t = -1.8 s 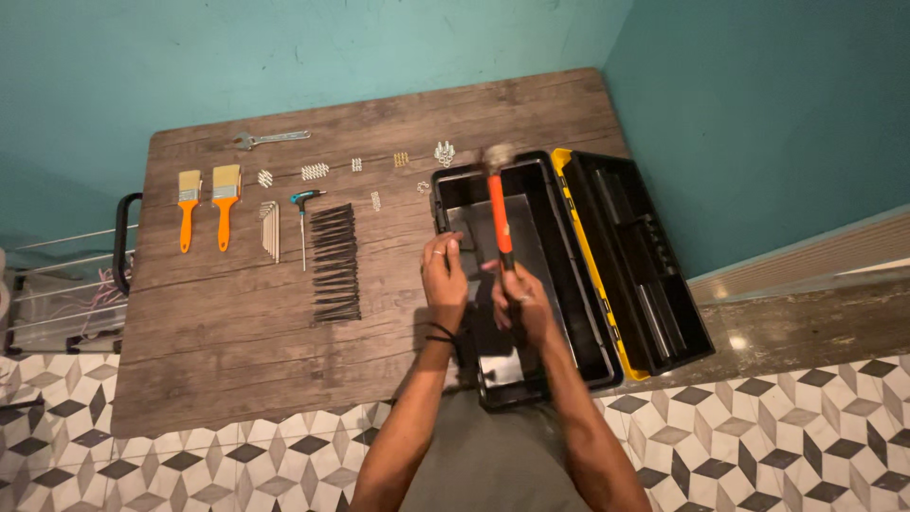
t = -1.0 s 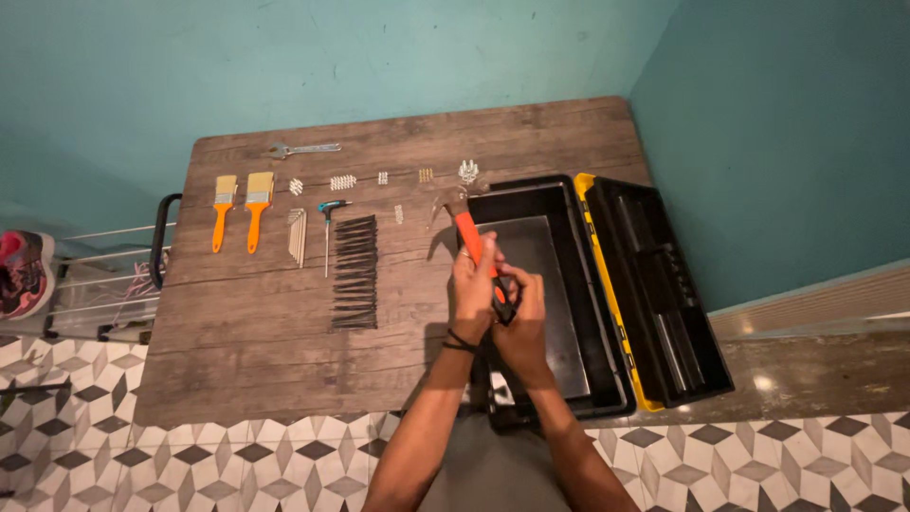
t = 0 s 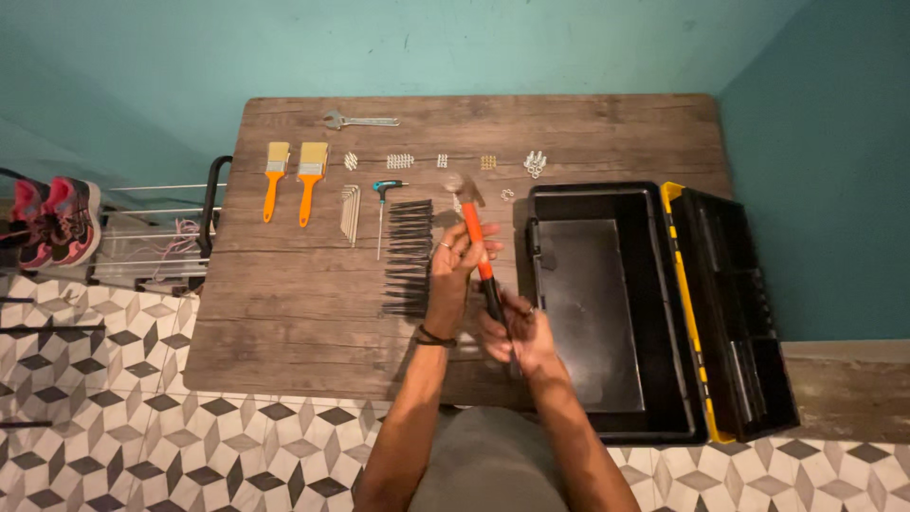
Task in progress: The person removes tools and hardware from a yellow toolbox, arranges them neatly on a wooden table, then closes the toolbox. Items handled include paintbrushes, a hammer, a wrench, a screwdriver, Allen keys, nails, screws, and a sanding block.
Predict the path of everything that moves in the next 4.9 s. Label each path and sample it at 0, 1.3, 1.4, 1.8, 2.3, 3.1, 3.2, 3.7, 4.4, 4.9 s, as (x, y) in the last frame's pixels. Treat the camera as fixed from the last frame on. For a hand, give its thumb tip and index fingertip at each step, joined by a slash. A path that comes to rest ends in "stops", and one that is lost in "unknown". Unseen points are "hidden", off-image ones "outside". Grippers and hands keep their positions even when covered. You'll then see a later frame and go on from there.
orange and black claw hammer: (482, 259) (380, 266) (377, 265) (396, 227) (438, 181) (454, 139) (454, 133) (454, 134) (459, 140) (487, 116)
left hand: (480, 244)/(480, 224) (370, 172)/(365, 193) (370, 168)/(364, 191) (369, 158)/(373, 180) (405, 198)/(402, 143) (422, 150)/(422, 141) (418, 148)/(420, 135) (423, 149)/(422, 136) (425, 153)/(422, 137) (423, 142)/(421, 123)
right hand: (510, 290)/(477, 291) (370, 278)/(383, 300) (366, 278)/(379, 296) (407, 256)/(421, 237) (473, 199)/(470, 175) (488, 151)/(484, 132) (495, 143)/(488, 123) (496, 137)/(493, 124) (498, 148)/(496, 133) (504, 154)/(509, 119)

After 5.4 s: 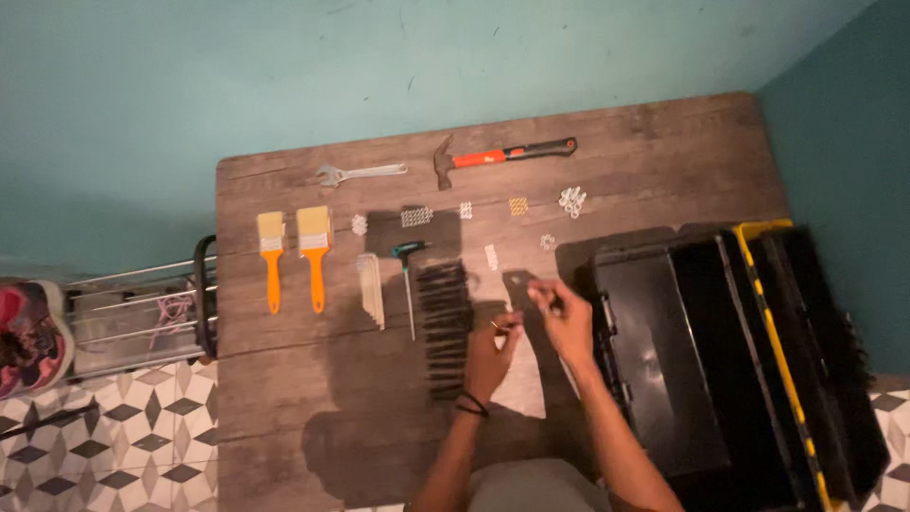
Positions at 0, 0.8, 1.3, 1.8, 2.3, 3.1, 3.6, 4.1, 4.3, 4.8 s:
small black hex key holder: hidden hidden hidden hidden (638, 331) (530, 408) (383, 379) (355, 351) (346, 343) (347, 304)
black toolbox with yellow lid: (704, 373) (704, 373) (688, 354) (693, 357) (693, 353) (697, 366) stops
left hand: (520, 326)/(519, 316) (556, 393)/(558, 379) (655, 392)/(621, 355) (668, 401)/(640, 367) (668, 398)/(639, 365) (510, 403)/(505, 384) (393, 389)/(392, 374) (360, 369)/(362, 353) (357, 360)/(350, 341) (354, 318)/(345, 322)
right hand: (532, 291)/(533, 282) (569, 400)/(563, 385) (633, 362)/(632, 345) (612, 326)/(628, 295) (635, 325)/(637, 302) (534, 415)/(521, 379) (393, 400)/(392, 369) (372, 374)/(377, 351) (362, 363)/(365, 343) (372, 350)/(361, 324)

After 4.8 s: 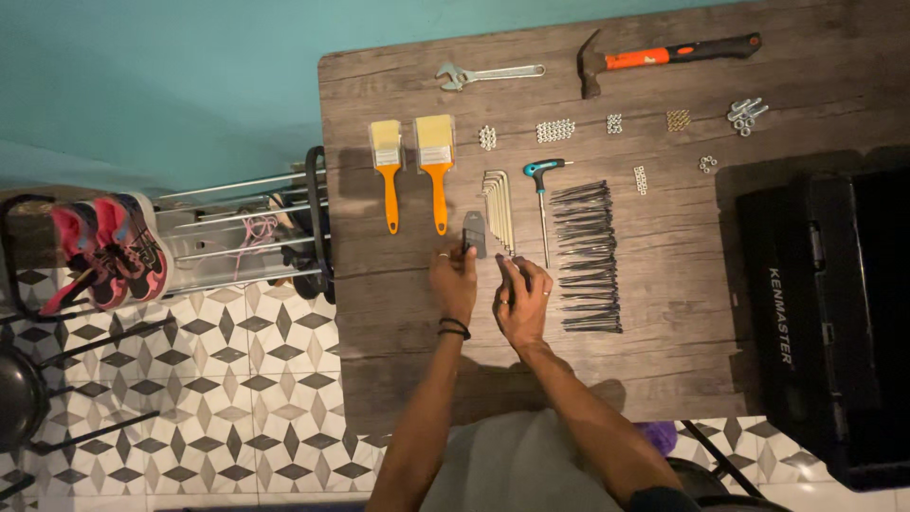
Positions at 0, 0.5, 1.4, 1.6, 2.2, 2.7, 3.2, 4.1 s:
small black hex key holder: (473, 235) (471, 227) (473, 215) (472, 217) (482, 204) stops
left hand: (475, 249)/(462, 254) (484, 254)/(463, 227) (486, 241)/(462, 219) (485, 243)/(461, 219) (478, 264)/(445, 231) (474, 326)/(470, 299) (477, 332)/(477, 301) (563, 334)/(565, 316)
right hand: (508, 286)/(504, 259) (502, 282)/(505, 246) (497, 282)/(502, 247) (497, 283)/(501, 248) (494, 289)/(499, 251) (497, 297)/(503, 265) (505, 342)/(500, 307) (634, 371)/(635, 358)

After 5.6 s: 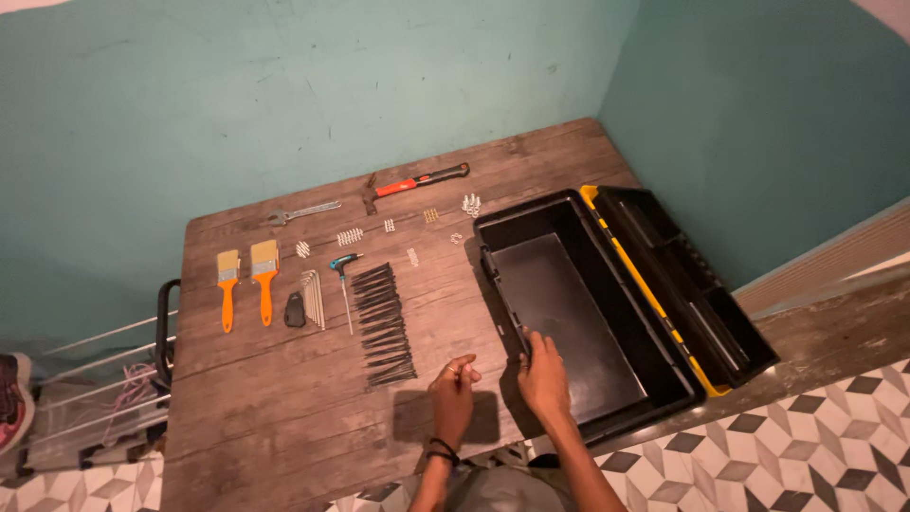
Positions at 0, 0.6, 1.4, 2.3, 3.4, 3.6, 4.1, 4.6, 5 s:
black toolbox with yellow lid: (594, 310) (590, 314) (561, 312) (546, 304) (501, 351) stops
black toolbox tray with handle: (687, 282) (687, 282) (687, 282) (687, 282) (581, 256) (582, 254) (597, 240) (544, 278) (502, 313)
left hand: (467, 365)/(471, 358) (468, 300)/(475, 293) (469, 273)/(463, 275) (466, 288)/(464, 287) (571, 238)/(577, 208) (572, 232)/(578, 218) (567, 219)/(581, 202) (517, 258)/(526, 240) (475, 296)/(482, 282)
right hand: (524, 356)/(527, 331) (517, 359)/(521, 335) (493, 331)/(508, 337) (522, 331)/(526, 334) (603, 256)/(622, 249) (602, 255)/(616, 249) (610, 250)/(626, 236) (558, 289)/(567, 268) (503, 322)/(517, 309)

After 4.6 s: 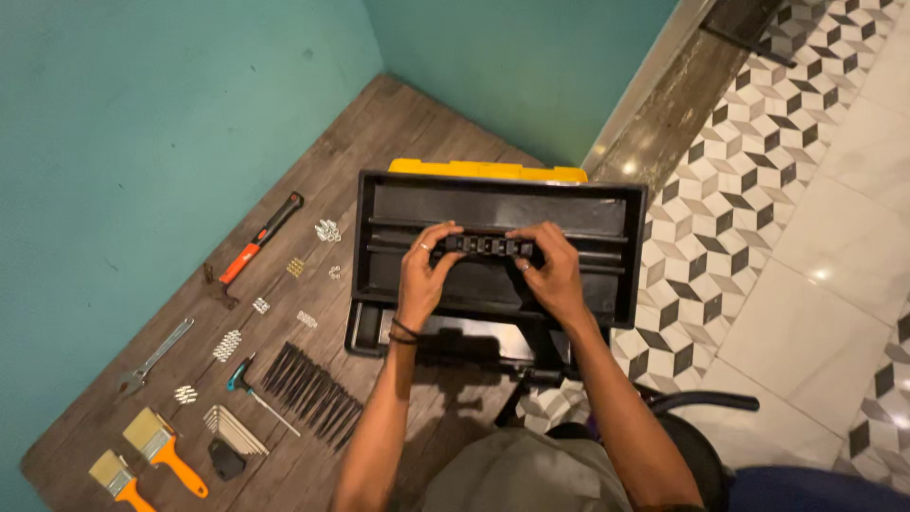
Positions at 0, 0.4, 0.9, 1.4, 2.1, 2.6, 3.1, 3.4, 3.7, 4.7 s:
black toolbox tray with handle: (492, 249) (462, 321) (450, 330) (470, 306) (575, 207) (591, 210) (507, 209) (470, 280) (475, 299) (478, 311)
left hand: (459, 252)/(456, 230) (442, 313)/(440, 295) (437, 321)/(435, 303) (414, 299)/(410, 282) (402, 324)/(402, 316) (393, 326)/(391, 316) (349, 327)/(355, 306) (348, 318)/(317, 315) (360, 317)/(340, 306) (353, 315)/(347, 303)
right hand: (518, 259)/(516, 236) (486, 321)/(492, 302) (474, 325)/(482, 309) (508, 303)/(513, 283) (610, 213)/(633, 194) (622, 208)/(644, 192) (562, 242)/(576, 218) (492, 307)/(489, 277) (501, 325)/(490, 296) (496, 325)/(484, 299)

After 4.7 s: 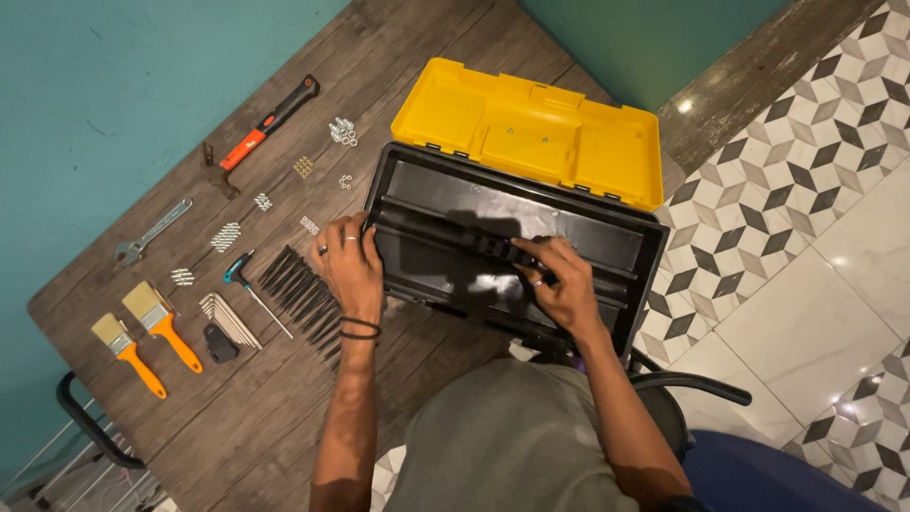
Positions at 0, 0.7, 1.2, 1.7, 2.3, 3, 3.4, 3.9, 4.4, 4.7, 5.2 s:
black toolbox with yellow lid: (515, 220) (515, 220) (513, 237) (502, 243) (502, 238) (513, 215) (517, 213) (508, 208) (508, 209) (506, 213) (501, 212)
left hand: (371, 230)/(365, 216) (375, 233)/(370, 220) (371, 233)/(366, 226) (369, 229)/(365, 229) (364, 247)/(361, 237) (388, 266)/(384, 259) (359, 210)/(355, 217) (371, 126)/(376, 134) (373, 134)/(372, 141) (369, 139)/(369, 144) (352, 143)/(364, 137)
right hand: (527, 269)/(520, 240) (516, 267)/(511, 240) (509, 272)/(514, 239) (551, 284)/(556, 262) (629, 284)/(640, 274) (653, 246)/(661, 234) (672, 203)/(673, 189) (643, 121)/(624, 127) (643, 129)/(628, 126) (642, 131)/(628, 128) (653, 118)/(635, 109)

